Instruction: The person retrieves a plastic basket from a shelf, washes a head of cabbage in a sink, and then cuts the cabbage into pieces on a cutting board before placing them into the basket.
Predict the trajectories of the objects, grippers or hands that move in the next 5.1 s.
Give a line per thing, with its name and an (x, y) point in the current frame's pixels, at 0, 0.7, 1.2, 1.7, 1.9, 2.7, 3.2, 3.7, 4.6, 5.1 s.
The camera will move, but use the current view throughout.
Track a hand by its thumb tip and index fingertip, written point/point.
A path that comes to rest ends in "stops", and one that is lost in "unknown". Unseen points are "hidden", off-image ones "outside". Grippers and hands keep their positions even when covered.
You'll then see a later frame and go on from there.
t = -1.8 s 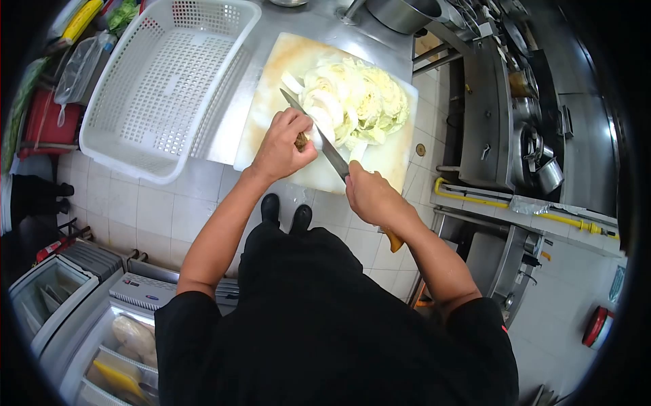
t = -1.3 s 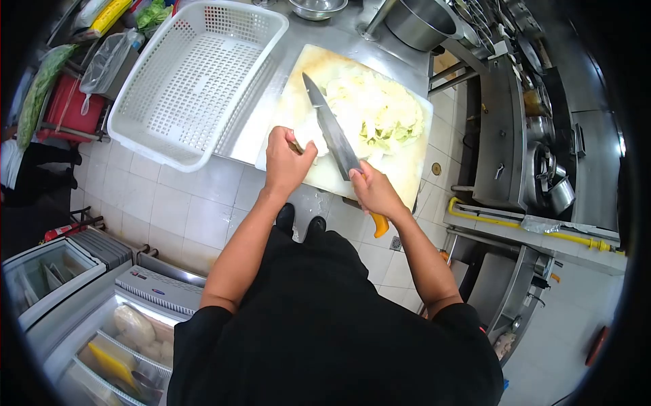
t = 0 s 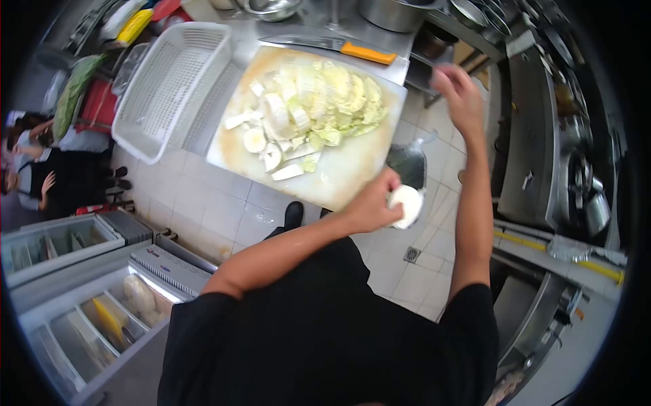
small cabbage core piece: (254, 140) (246, 143) (260, 102) (411, 187) hidden hidden hidden hidden hidden hidden
chopped cabbage: (315, 107) (315, 107) (315, 107) (315, 107) (315, 107) (295, 99) (291, 92) (295, 81) (153, 49) (162, 78)
left hand: (397, 205)/(394, 187) (241, 187)/(235, 188) (186, 122)/(181, 108) (223, 105)/(213, 85) (271, 130)/(252, 93) (301, 123)/(266, 86) (296, 115)/(273, 73) (296, 101)/(278, 64) (139, 62)/(137, 39) (137, 75)/(145, 65)
right hand: (437, 75)/(435, 73) (262, 138)/(253, 142) (263, 109)/(268, 101) (420, 182)/(430, 175) (374, 147)/(389, 113) (310, 119)/(288, 69) (302, 119)/(287, 69) (298, 103)/(293, 57) (148, 66)/(149, 34) (166, 59)/(172, 44)

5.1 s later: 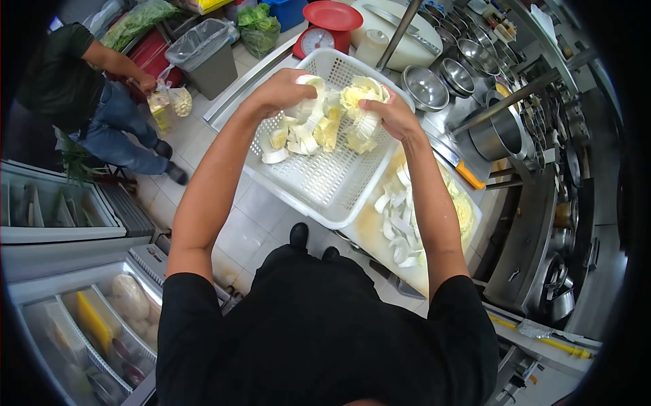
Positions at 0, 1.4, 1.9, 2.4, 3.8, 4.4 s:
chopped cabbage: (325, 114) (334, 136) (321, 138) (327, 146) (337, 140) (327, 140)
left hand: (313, 95)/(319, 87) (316, 106)/(323, 92) (315, 101)/(303, 86) (284, 144)/(286, 129) (340, 146)/(335, 115) (318, 175)/(317, 149)
right hand: (359, 107)/(359, 86) (356, 116)/(353, 103) (338, 124)/(335, 104) (336, 127)/(334, 105) (341, 118)/(336, 103) (340, 161)/(340, 139)

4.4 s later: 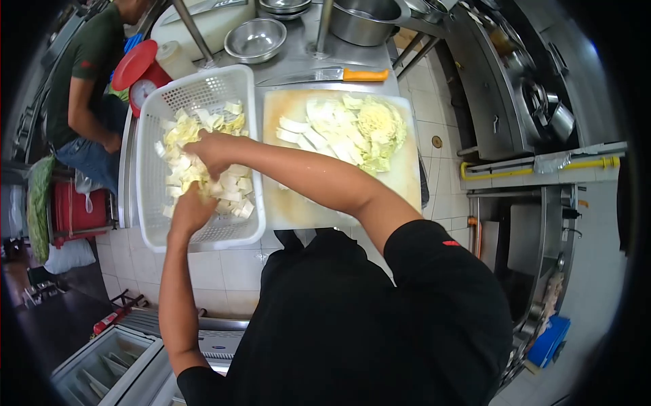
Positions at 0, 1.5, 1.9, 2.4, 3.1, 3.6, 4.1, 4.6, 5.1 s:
chopped cabbage: (206, 162) (348, 143) (361, 134) (291, 76) (191, 160) (191, 165) stops
left hand: (212, 204)/(198, 182) (370, 166)/(337, 128) (377, 157)/(352, 113) (324, 112)/(263, 43) (163, 132)/(168, 124) (181, 149)/(177, 135) (173, 146)/(176, 132) (177, 156)/(175, 146) (180, 147)/(179, 144)
right hand: (213, 181)/(203, 161) (347, 135)/(335, 114) (359, 126)/(349, 104) (281, 59)/(273, 35) (205, 133)/(200, 122) (194, 140)/(193, 124) (189, 139)/(185, 121) (197, 122)/(196, 105) (194, 135)/(189, 110)

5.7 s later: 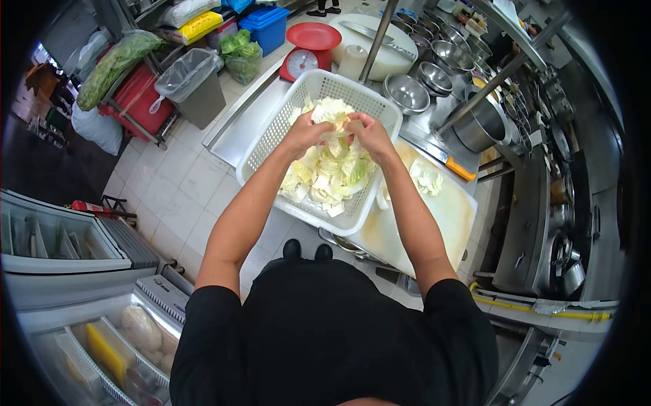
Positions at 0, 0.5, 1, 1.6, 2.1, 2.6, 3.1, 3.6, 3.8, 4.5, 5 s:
left hand: (337, 128)/(336, 118) (329, 122)/(331, 117) (330, 126)/(327, 111) (331, 125)/(330, 114) (334, 124)/(333, 110) (333, 123)/(331, 116) (330, 127)/(330, 116) (319, 140)/(321, 124) (308, 150)/(319, 122) (329, 121)/(328, 122) (292, 208)/(284, 162)
right hand: (342, 128)/(343, 121) (344, 125)/(345, 117) (340, 120)/(342, 111) (343, 128)/(341, 117) (346, 124)/(340, 115) (330, 131)/(335, 120) (335, 133)/(337, 123) (359, 122)/(362, 116) (353, 155)/(356, 134) (337, 138)/(340, 112) (343, 217)/(348, 184)

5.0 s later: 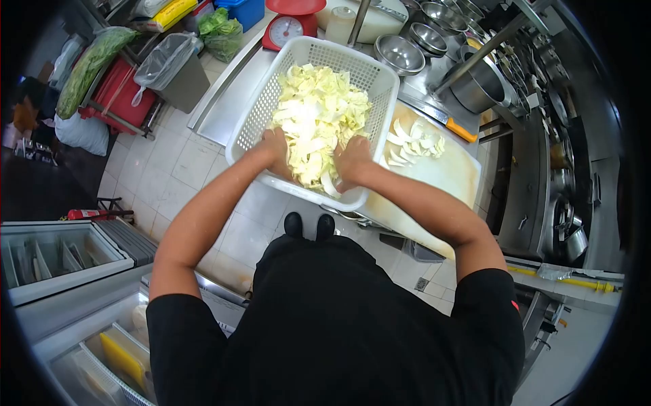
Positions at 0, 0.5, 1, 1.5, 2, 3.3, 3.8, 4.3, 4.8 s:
chopped cabbage: (317, 124) (319, 124) (322, 112) (321, 119) (317, 124) (329, 117) (327, 124) (327, 124) (323, 130)
left hand: (289, 182)/(276, 134) (316, 157)/(305, 126) (333, 72)/(329, 79) (310, 149)/(296, 99) (280, 169)/(272, 133) (331, 121)/(331, 83) (395, 188)/(390, 134) (434, 176)/(431, 144) (371, 92)/(365, 54)
right hand: (344, 187)/(346, 150) (311, 160)/(316, 136) (344, 95)/(340, 86) (334, 134)/(333, 103) (337, 163)/(351, 147) (409, 138)/(414, 121) (430, 180)/(431, 137) (428, 174)/(428, 149) (375, 113)/(367, 89)

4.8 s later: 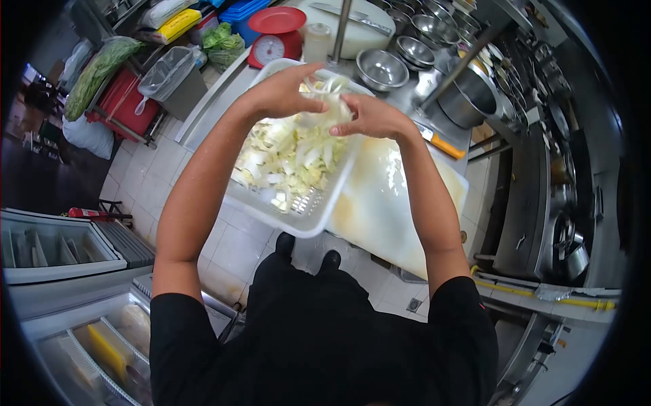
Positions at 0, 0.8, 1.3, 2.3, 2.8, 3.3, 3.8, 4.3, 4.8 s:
chopped cabbage: (295, 147) (288, 147) (308, 148) (302, 142) (303, 152) (300, 143) (302, 152) (296, 153) (294, 152)
left hand: (326, 108)/(324, 70) (244, 116)/(246, 103) (295, 159)/(285, 121) (283, 171)/(292, 151) (278, 134)/(300, 104) (274, 144)/(282, 136) (292, 160)/(288, 122) (249, 172)/(269, 134) (262, 145)/(283, 115)
right hand: (334, 129)/(330, 105) (284, 134)/(284, 111) (309, 139)/(306, 116) (283, 170)/(303, 144) (294, 152)/(319, 109) (304, 128)/(323, 103) (291, 164)/(308, 136) (315, 134)/(329, 110) (294, 174)/(305, 144)

